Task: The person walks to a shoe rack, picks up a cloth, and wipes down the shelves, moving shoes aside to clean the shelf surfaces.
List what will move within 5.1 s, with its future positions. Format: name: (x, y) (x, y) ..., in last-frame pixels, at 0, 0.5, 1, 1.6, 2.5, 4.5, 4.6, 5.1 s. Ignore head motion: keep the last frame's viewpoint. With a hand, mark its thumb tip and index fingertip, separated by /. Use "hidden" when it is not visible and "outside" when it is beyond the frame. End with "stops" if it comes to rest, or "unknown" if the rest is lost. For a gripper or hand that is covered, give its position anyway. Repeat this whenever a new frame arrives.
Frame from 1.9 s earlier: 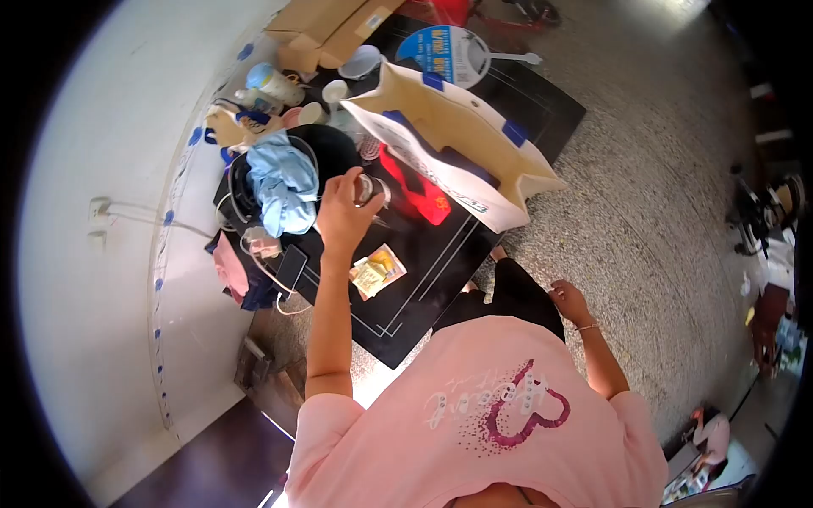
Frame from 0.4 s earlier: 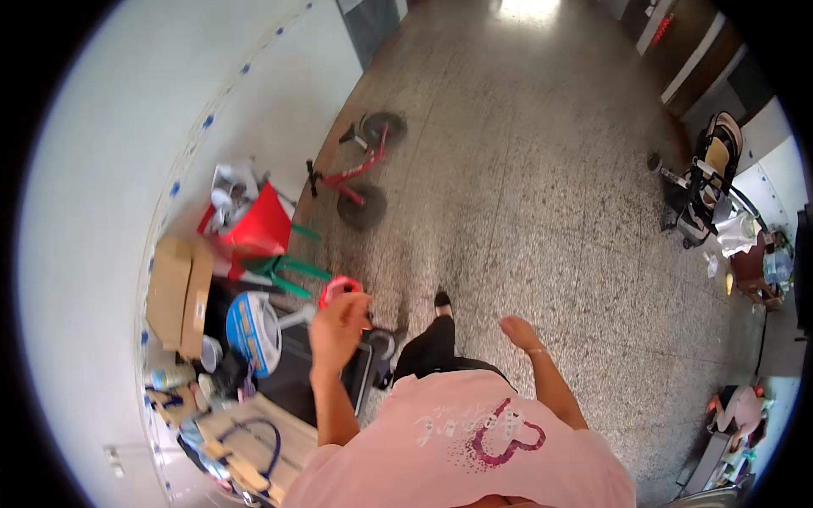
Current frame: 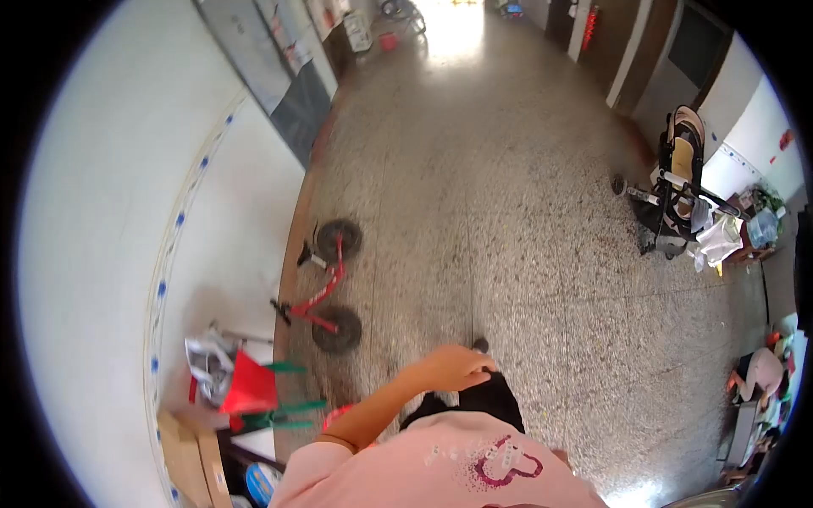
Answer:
left hand: (482, 371)/(487, 362) (390, 271)/(387, 276) (419, 142)/(417, 146) (418, 98)/(418, 102) (438, 30)/(437, 33) outside outside outside
right hand: (540, 456)/(543, 457) (536, 243)/(539, 247) (520, 183)/(523, 187) (506, 83)/(507, 85) (491, 54)/(492, 57) (473, 11)/(473, 12) (473, 11)/(473, 12) outside

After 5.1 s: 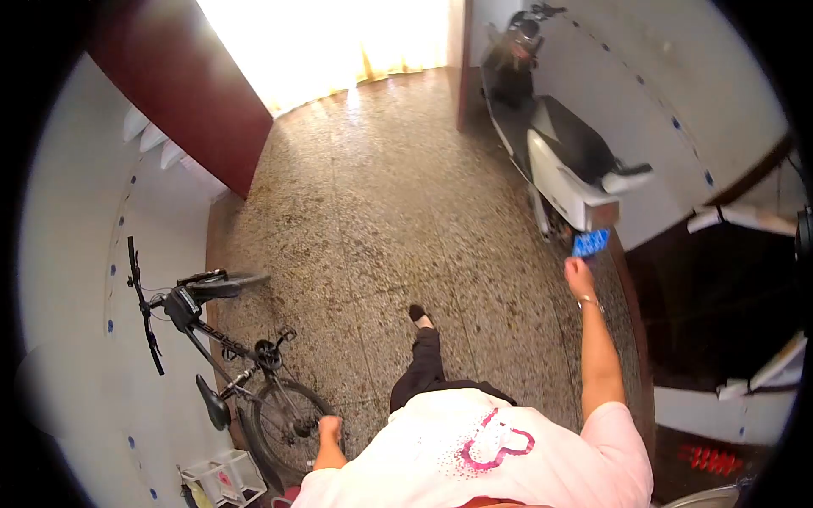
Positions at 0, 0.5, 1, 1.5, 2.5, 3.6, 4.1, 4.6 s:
yellow door curtain panel: (280, 44) (280, 44) (280, 44) (280, 44) (250, 12) (256, 20) stops
yellow door curtain panel: (394, 36) (394, 36) (394, 36) (394, 36) outside hidden hidden outside
left hand: (343, 419)/(345, 423) (342, 184)/(343, 186) (313, 176)/(314, 182) (312, 69)/(312, 73) outside (309, 30)/(310, 31) (321, 12)/(321, 14) (313, 17)/(315, 18)
right hand: (568, 267)/(568, 268) (492, 266)/(496, 274) (414, 98)/(416, 101) (395, 81)/(395, 84) outside outside (371, 6)/(372, 7) outside

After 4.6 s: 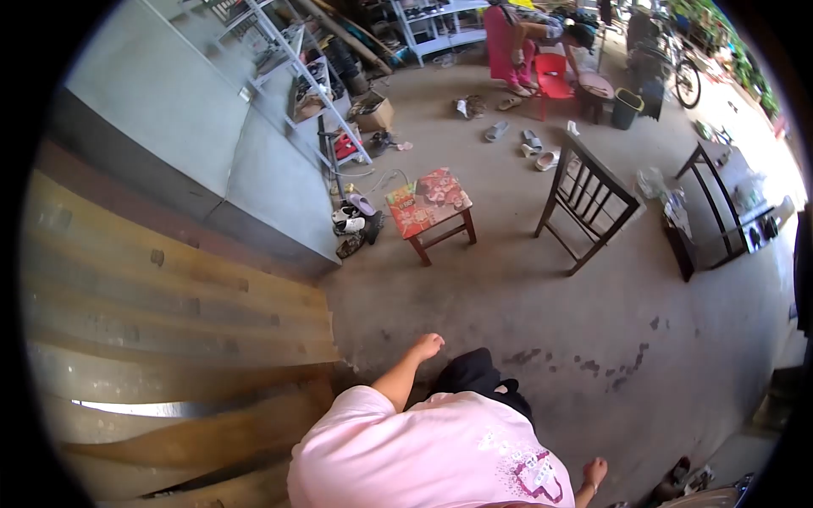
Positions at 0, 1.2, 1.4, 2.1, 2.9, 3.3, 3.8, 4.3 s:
left hand: (439, 339)/(441, 344) (432, 243)/(441, 257) (441, 218)/(449, 233) (455, 187)/(460, 201) (425, 140)/(431, 148) (422, 167)/(432, 173) (427, 103)/(430, 109) (417, 98)/(418, 103)
right hand: (595, 455)/(593, 456) (593, 163)/(601, 147) (583, 162)/(590, 153) (578, 152)/(590, 153) (538, 123)/(543, 126) (535, 124)/(538, 129) (510, 85)/(510, 89) (531, 100)/(532, 102)

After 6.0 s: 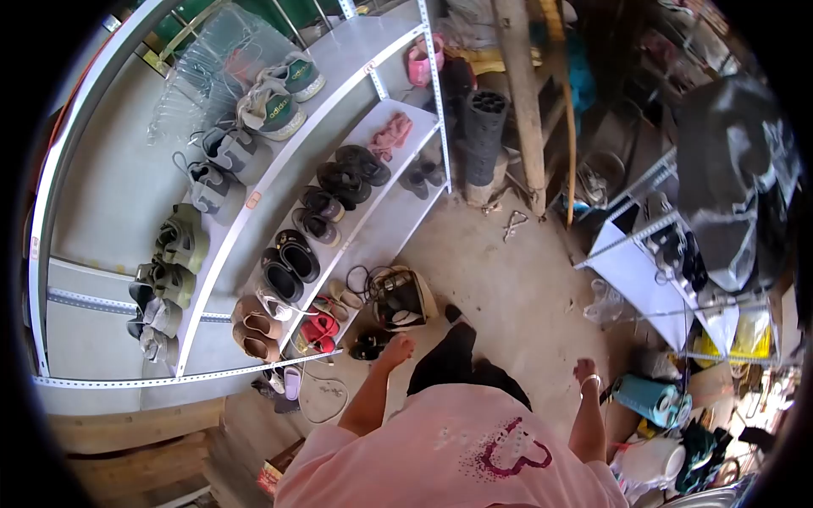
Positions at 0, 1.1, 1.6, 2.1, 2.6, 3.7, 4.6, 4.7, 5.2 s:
pink cloth: (390, 135) (390, 135) (390, 135) (400, 151) (433, 153) (428, 61) outside outside (352, 32)
left hand: (413, 341)/(412, 347) (345, 81)/(344, 81) (337, 79)/(338, 80) stops
right hand: (576, 359)/(575, 360) (465, 163)/(472, 166) (403, 134)/(401, 131) (406, 143)/(396, 136) (446, 147)/(443, 151) (426, 55)/(439, 37) outside outside (349, 49)/(335, 49)

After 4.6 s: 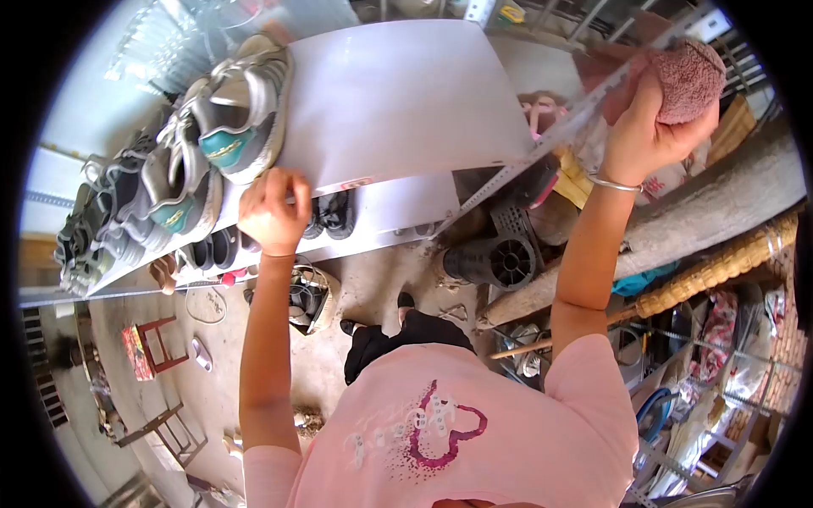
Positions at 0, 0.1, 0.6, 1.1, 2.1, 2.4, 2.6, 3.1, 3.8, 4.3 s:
pink cloth: (673, 83) (638, 74) (341, 74) (219, 195) (380, 174) (311, 221) (310, 236) (295, 285) (263, 350) (267, 366)
left hand: (293, 172)/(291, 185) (293, 173)/(289, 186) (291, 175)/(286, 185) (291, 177)/(285, 185) (300, 316)/(298, 322) (279, 361)/(278, 364) (290, 341)/(289, 341) (292, 357)/(295, 357) (305, 399)/(312, 398) (303, 402)/(307, 401)
right hand: (641, 75)/(688, 76) (620, 78)/(670, 73) (369, 111)/(349, 94) (383, 193)/(359, 181) (440, 186)/(430, 180) (398, 191)/(390, 183) (400, 207)/(392, 194) (359, 254)/(370, 241) (325, 300)/(329, 285) (317, 300)/(322, 286)

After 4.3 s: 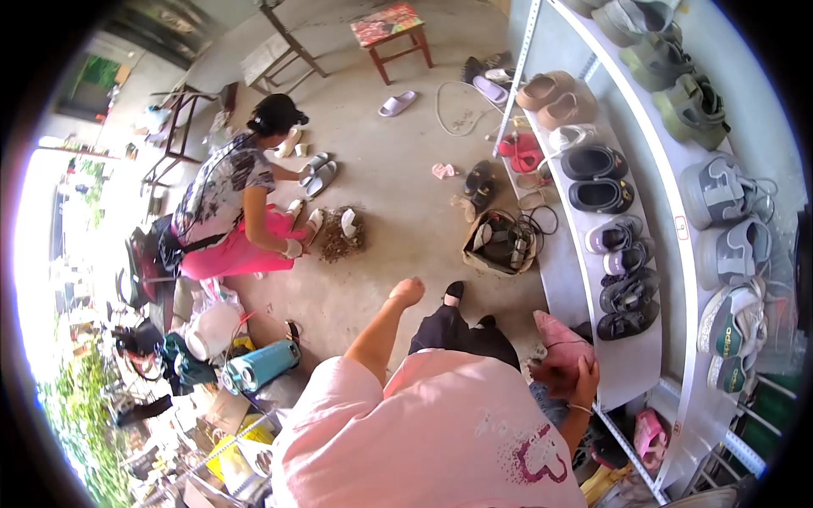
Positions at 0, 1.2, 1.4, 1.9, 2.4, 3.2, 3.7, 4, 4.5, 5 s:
pink cloth: (560, 353) (474, 209) (455, 169) (303, 49) (263, 64) (299, 36) (308, 30) (305, 19) outside (340, 5)
red wooden stool with printed top: (387, 27) (387, 27) (387, 27) (387, 27) (387, 27) (390, 31) (391, 46) (381, 34) (354, 23) (329, 57)
left hand: (422, 288)/(419, 288) (344, 239)/(345, 242) (335, 181)/(339, 185) (291, 49)/(302, 54) (263, 67)/(266, 55) (291, 33)/(297, 37) (306, 25)/(306, 33) (304, 14)/(306, 19) outside outside/(351, 5)
right hand: (583, 357)/(587, 351) (487, 193)/(491, 189) (465, 151)/(469, 149) (307, 46)/(306, 47) (337, 39)/(337, 42) (378, 32)/(387, 23) (401, 38)/(399, 46) (384, 27)/(387, 32) (340, 12)/(352, 23) (301, 41)/(309, 54)

